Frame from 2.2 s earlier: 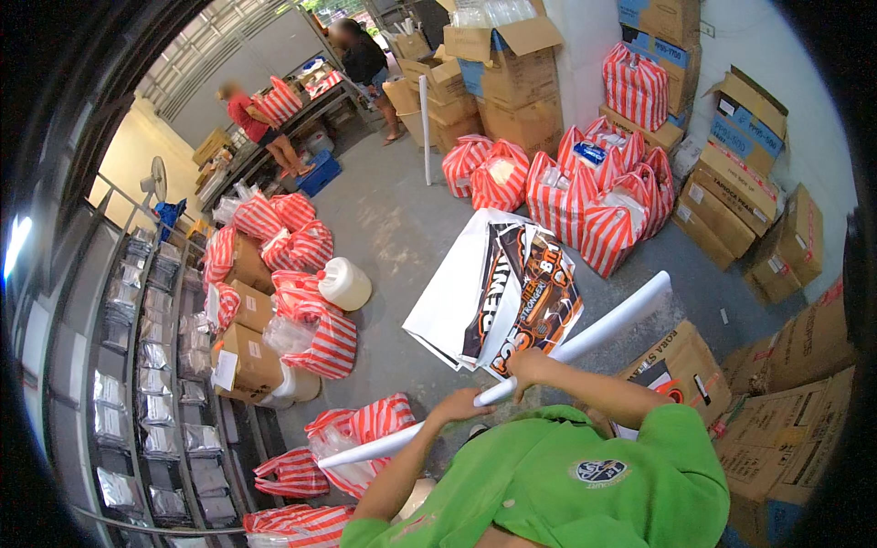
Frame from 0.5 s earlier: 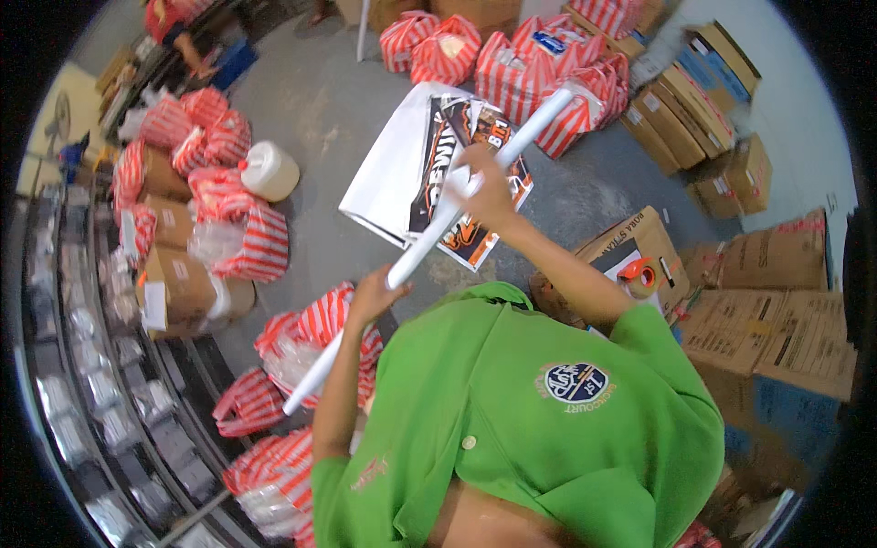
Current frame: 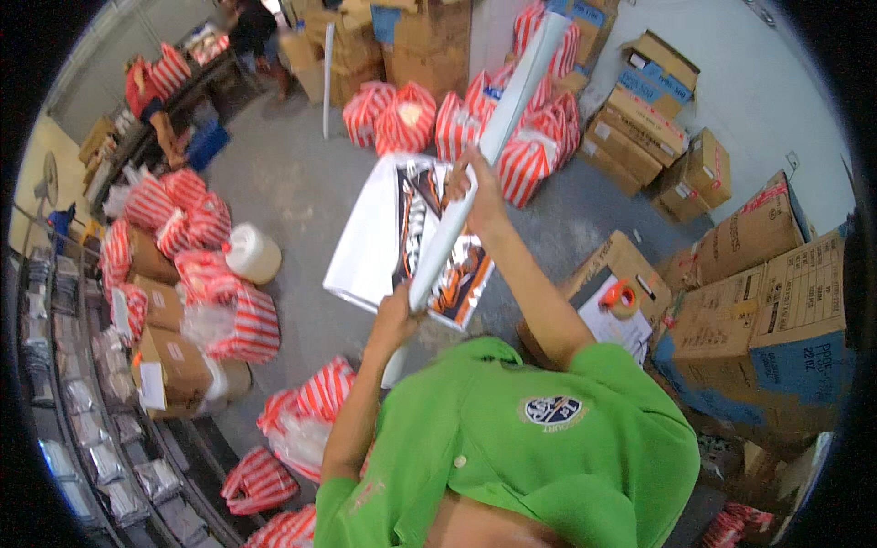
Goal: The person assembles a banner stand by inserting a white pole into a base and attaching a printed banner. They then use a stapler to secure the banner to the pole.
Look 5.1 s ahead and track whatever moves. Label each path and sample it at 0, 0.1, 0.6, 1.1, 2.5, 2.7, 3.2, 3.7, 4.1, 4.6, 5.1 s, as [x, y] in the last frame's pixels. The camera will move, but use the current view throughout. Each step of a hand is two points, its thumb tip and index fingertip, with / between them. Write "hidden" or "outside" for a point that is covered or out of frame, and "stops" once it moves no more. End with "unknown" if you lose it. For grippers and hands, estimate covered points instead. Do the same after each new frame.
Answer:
white-backed rolled printed banner: [454, 219] [455, 183] [422, 230] [373, 273] [344, 313] [350, 326] [483, 327] [505, 293] [482, 266] [469, 264] [482, 267]
left hand: [427, 310]/[411, 278] [417, 276]/[401, 233] [297, 77]/outside [223, 130]/[217, 47] unknown
right hand: [471, 147]/[464, 165] [457, 150]/[446, 169] [423, 235]/[408, 244] [374, 285]/[370, 291] [431, 289]/[417, 302] [469, 257]/[456, 260] [570, 189]/[568, 188] [576, 141]/[570, 124] [555, 102]/[543, 71] [597, 60]/[580, 38] [595, 65]/[590, 58]

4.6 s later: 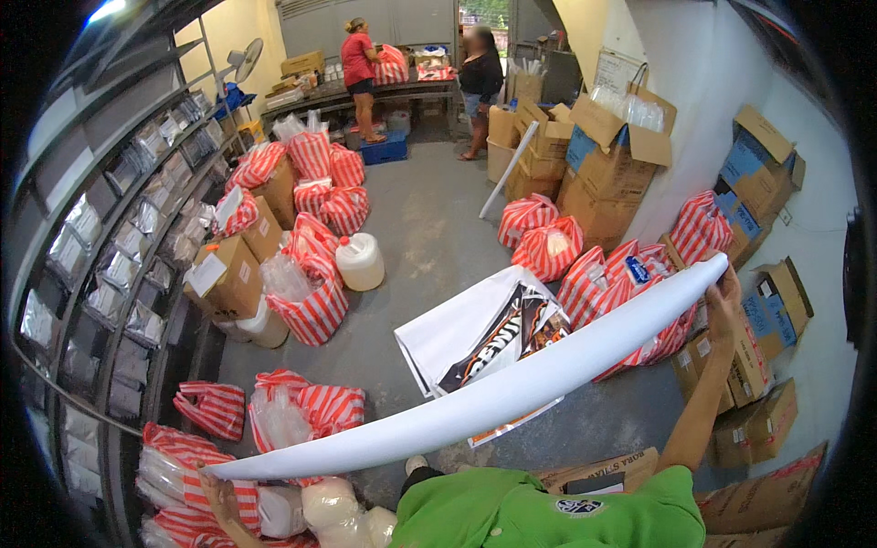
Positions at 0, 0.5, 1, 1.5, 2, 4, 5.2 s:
white-backed rolled printed banner: [500, 399] [511, 408] [503, 414] [452, 387] [421, 404] [454, 403] [452, 388]
left hand: [212, 480]/[201, 461] [254, 470]/[244, 452] [249, 455]/[248, 443] [222, 426]/[217, 412] [216, 420]/[212, 416] [216, 437]/[207, 423] [220, 421]/[220, 421]
right hand: [710, 284]/[709, 256] [711, 287]/[712, 278] [719, 300]/[712, 301] [693, 278]/[691, 272] [697, 288]/[689, 277] [650, 301]/[645, 298] [636, 311]/[630, 304]

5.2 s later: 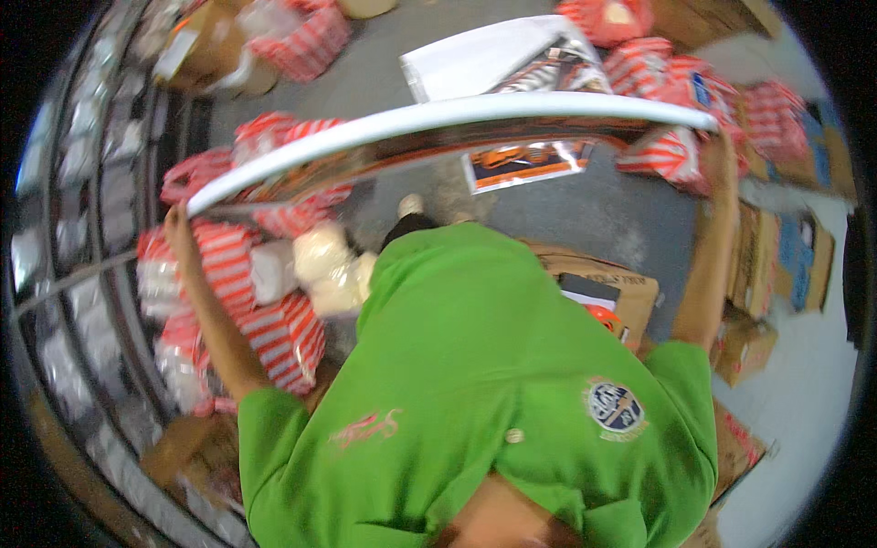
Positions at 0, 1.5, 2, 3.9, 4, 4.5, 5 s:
white-backed rolled printed banner: [452, 118] [390, 163] [391, 248] [216, 179] [157, 227] [84, 246] [85, 215]
left hand: [180, 204]/[182, 202] [199, 299]/[199, 310] [259, 377]/[258, 384] [266, 260]/[249, 256] [250, 237]/[228, 234] [116, 256]/[107, 270] [69, 264]/[62, 250]
right hand: [707, 128]/[702, 116] [613, 52]/[604, 48] [584, 154]/[582, 161] unknown

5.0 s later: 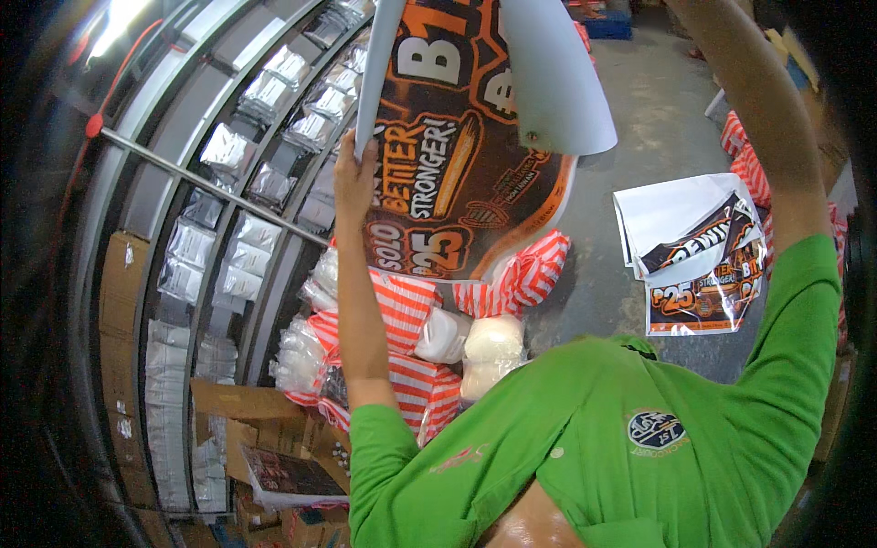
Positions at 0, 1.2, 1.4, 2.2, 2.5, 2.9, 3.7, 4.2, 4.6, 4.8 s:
white-backed rolled printed banner: [466, 110] [482, 201] [483, 231] [584, 206] [627, 237] [649, 265] [658, 216] [671, 212] [697, 137] [710, 76]
left hand: [372, 142]/[362, 131] [431, 148]/[432, 135] [427, 196]/[423, 157] [542, 205]/[544, 179] [589, 251]/[591, 236] [623, 270]/[624, 255] [632, 212]/[635, 203] [644, 198]/[654, 190] [677, 118]/[676, 112] [706, 65]/[705, 55]
right hand: outside [482, 164]/[476, 145] [525, 131]/[504, 112] [647, 191]/[637, 170] [669, 240]/[669, 222] [688, 281]/[683, 261] [690, 235]/[688, 223] [697, 230]/[699, 218] [737, 148]/[732, 135] [772, 87]/[760, 62]

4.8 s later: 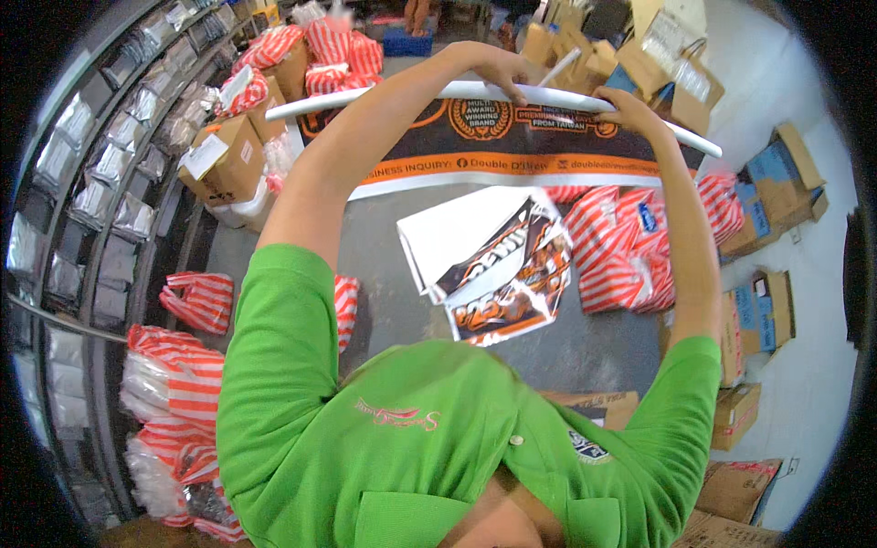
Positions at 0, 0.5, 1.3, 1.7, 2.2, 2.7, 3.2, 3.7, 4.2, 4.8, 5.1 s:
white-backed rolled printed banner: [514, 115] [534, 49] [531, 49] [534, 70] [523, 89] [444, 70] [397, 71] [399, 92] [472, 125] [608, 155] [683, 208]
left hand: [513, 108]/[512, 92] [495, 27]/[502, 15] [514, 36]/[519, 16] [502, 63]/[513, 50] [507, 87]/[504, 74] [450, 89]/[453, 68] [386, 93]/[402, 69] [379, 116]/[372, 100] [409, 176]/[412, 154] [331, 247]/[380, 240] [384, 262]/[428, 252]
right hand: [593, 120]/[584, 93] [567, 52]/[562, 28] [561, 72]/[564, 46] [561, 80]/[568, 55] [566, 100]/[553, 71] [510, 96]/[498, 69] [447, 91]/[444, 67] [443, 98]/[432, 65] [529, 69]/[520, 90] [711, 100]/[694, 117] [750, 160]/[739, 173]

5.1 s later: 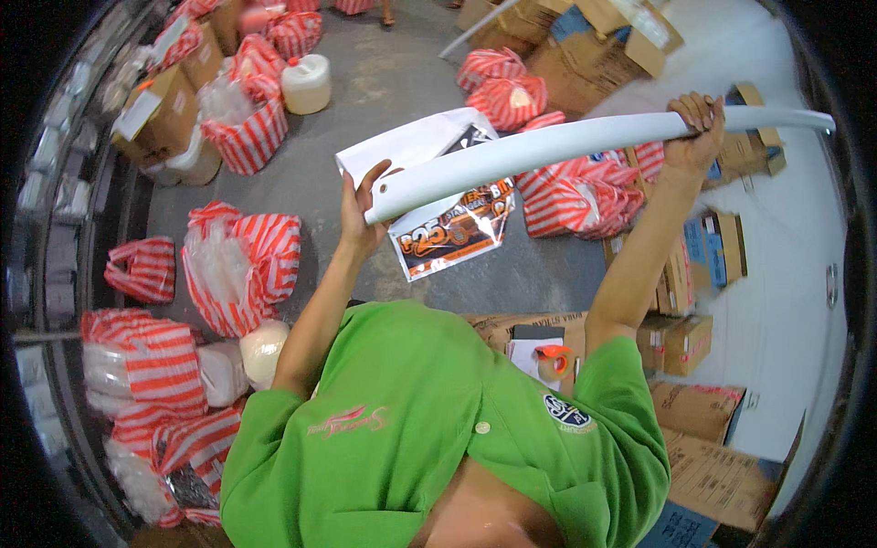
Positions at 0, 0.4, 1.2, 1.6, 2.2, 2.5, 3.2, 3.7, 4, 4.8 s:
white-backed rolled printed banner: [658, 127] [692, 198] [678, 230] [678, 225] [621, 206] [549, 152] [553, 119] [622, 241] [605, 235] [603, 257]
left hand: [344, 172]/[389, 163] [427, 212]/[461, 222] [466, 322]/[482, 336] [430, 327]/[433, 327] [366, 316]/[394, 315] [371, 311]/[363, 272] [397, 265]/[392, 243] [455, 261]/[464, 240] [380, 228]/[378, 233] [444, 243]/[438, 240]
right hand: [723, 102]/[712, 111] [749, 174]/[738, 187] [708, 214]/[695, 230] [745, 216]/[730, 220] [684, 197]/[670, 208] [617, 96]/[605, 113] [596, 70]/[578, 82] [677, 222]/[668, 224] [638, 234]/[628, 238] [623, 264]/[617, 261]

